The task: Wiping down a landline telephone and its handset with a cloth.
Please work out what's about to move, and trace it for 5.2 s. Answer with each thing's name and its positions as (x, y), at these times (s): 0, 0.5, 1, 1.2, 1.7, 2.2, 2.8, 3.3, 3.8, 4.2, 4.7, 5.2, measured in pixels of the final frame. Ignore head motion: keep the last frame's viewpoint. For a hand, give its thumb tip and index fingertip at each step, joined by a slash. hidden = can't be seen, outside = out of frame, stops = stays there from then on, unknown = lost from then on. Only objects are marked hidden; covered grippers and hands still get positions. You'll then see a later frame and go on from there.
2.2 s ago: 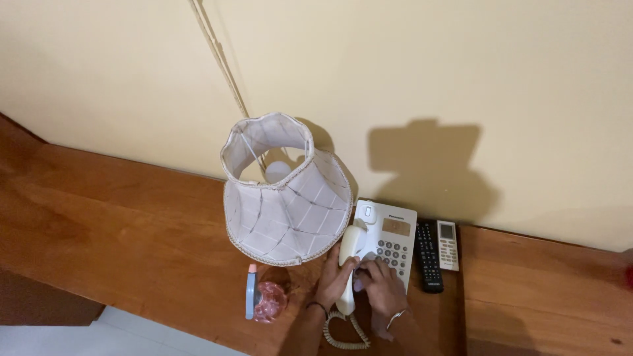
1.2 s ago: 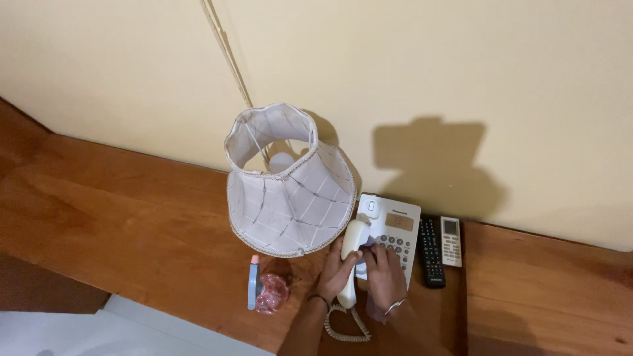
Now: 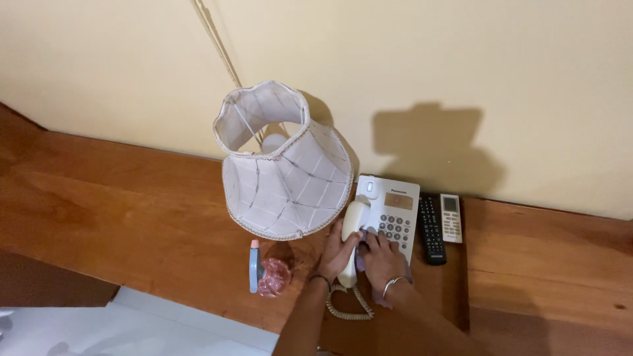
cream telephone handset: (349, 244) (350, 241) (360, 227) (360, 225) (362, 222) (361, 221) (361, 220) (354, 229) (370, 251) (374, 268) (367, 273) (372, 268)
purple cleaning cloth: (374, 265) (371, 263) (397, 201) (393, 198) (399, 215) (405, 221) (404, 257) (398, 190) (417, 242) (372, 228) (365, 241) (368, 227)
left hand: (359, 236)/(353, 222) (359, 232)/(355, 217) (377, 220)/(365, 207) (378, 216)/(366, 205) (377, 214)/(365, 202) (373, 211)/(360, 202) (369, 212)/(360, 199) (364, 223)/(355, 204) (363, 240)/(366, 218) (372, 253)/(375, 233) (370, 265)/(370, 243) (375, 267)/(371, 240)
right hand: (367, 260)/(368, 249) (383, 275)/(367, 259) (401, 192)/(404, 174) (395, 207)/(390, 190) (416, 218)/(403, 202) (407, 217)/(421, 199) (409, 263)/(414, 238) (401, 214)/(393, 190) (425, 242)/(435, 221) (373, 251)/(374, 225) (366, 278)/(363, 249) (375, 250)/(376, 221)

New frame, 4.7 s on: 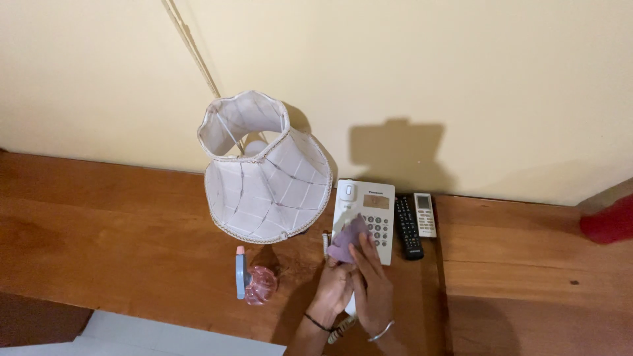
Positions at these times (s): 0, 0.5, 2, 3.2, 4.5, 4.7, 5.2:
cream telephone handset: (353, 272) (358, 267) (359, 260) (361, 252) (365, 251) (367, 243) (364, 241)
purple cleaning cloth: (349, 239) (352, 225) (352, 244) (374, 275) (362, 233) (353, 247) (357, 275)
left hand: (355, 264)/(354, 243) (361, 265)/(355, 240) (342, 242)/(361, 226) (357, 228)/(362, 224) (361, 225)/(372, 216) (351, 215)/(379, 220) (346, 212)/(350, 214)
right hand: (353, 274)/(349, 246) (359, 247)/(358, 219) (357, 269)/(357, 242) (379, 253)/(369, 253) (364, 251)/(366, 228) (354, 268)/(356, 241) (377, 299)/(365, 267)

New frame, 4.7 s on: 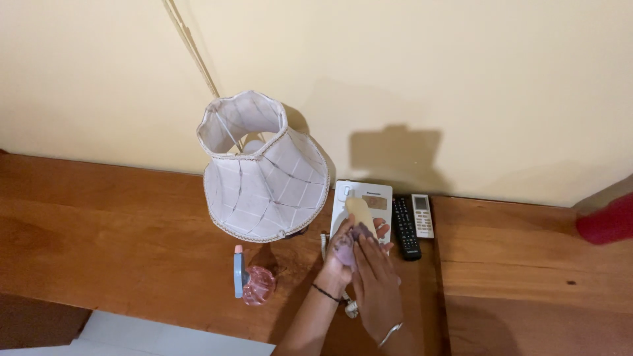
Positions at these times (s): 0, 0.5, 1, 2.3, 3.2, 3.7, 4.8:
cream telephone handset: (366, 245) (363, 244) (355, 237) (358, 228) (359, 246) (360, 257) (365, 262)
purple cleaning cloth: (352, 249) (356, 277) (348, 236) (353, 239) (359, 209) (355, 216) (361, 209)
left hand: (350, 217)/(378, 222) (345, 214)/(350, 216) (351, 220)/(343, 200) (353, 208)/(352, 198) (350, 211)/(366, 215) (355, 221)/(368, 224) (359, 232)/(376, 238)
right hand: (353, 270)/(355, 243) (376, 301)/(363, 269) (350, 257)/(351, 233) (352, 264)/(351, 233) (357, 229)/(358, 206) (356, 236)/(351, 213) (366, 219)/(366, 202)

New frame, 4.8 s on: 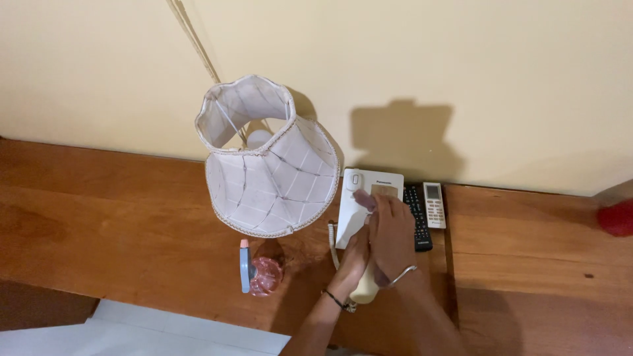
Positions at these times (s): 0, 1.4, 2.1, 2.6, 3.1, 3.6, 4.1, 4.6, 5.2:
cream telephone handset: (372, 259) (367, 250) (360, 246) (365, 237) (361, 229) (364, 231) (368, 240) (368, 240) (364, 237)
purple cleaning cloth: (369, 205) (374, 281) (380, 284) (382, 271) (373, 259) (367, 260) (368, 263) (381, 285) (388, 302)
left hand: (366, 227)/(384, 234) (360, 219)/(363, 208) (349, 208)/(364, 210) (348, 200)/(364, 210) (341, 196)/(359, 199) (348, 196)/(368, 205) (355, 204)/(371, 210) (352, 204)/(369, 216) (350, 199)/(364, 208)
right hand: (374, 215)/(374, 197) (384, 243)/(370, 242) (383, 256)/(375, 251) (379, 254)/(367, 244) (372, 280)/(374, 251) (375, 282)/(369, 250) (375, 282)/(370, 250) (388, 253)/(369, 254) (383, 269)/(369, 270)

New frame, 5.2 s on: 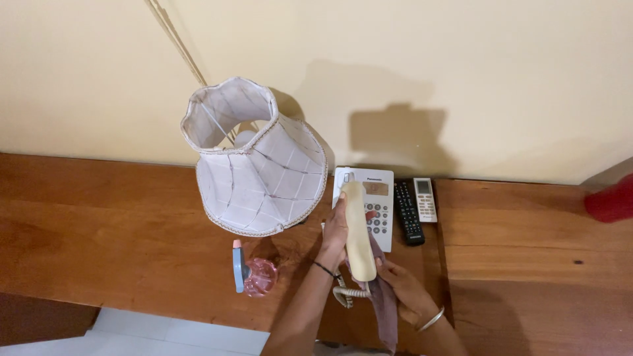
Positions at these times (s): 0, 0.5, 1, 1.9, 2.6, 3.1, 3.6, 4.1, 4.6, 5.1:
cream telephone handset: (357, 232) (358, 233) (356, 228) (367, 245) (360, 244) (351, 225) (348, 202) (349, 200) stops
purple cleaning cloth: (384, 295) (391, 295) (393, 291) (358, 222) (352, 238) (357, 268) (348, 246) (351, 243) (383, 274) (435, 276)
left hand: (341, 196)/(356, 204) (344, 198)/(360, 203) (343, 195)/(354, 201) (355, 216)/(370, 207) (342, 217)/(357, 216) (325, 199)/(344, 200) (351, 194)/(343, 183) (352, 194)/(341, 184) (356, 197)/(340, 186) (349, 190)/(338, 185)
right hand: (378, 263)/(364, 265) (378, 265)/(368, 266) (379, 263)/(371, 264) (360, 241)/(358, 215) (355, 260)/(354, 234) (356, 273)/(363, 248) (347, 254)/(351, 234) (351, 251)/(353, 231) (391, 259)/(392, 245) (471, 255)/(437, 248)

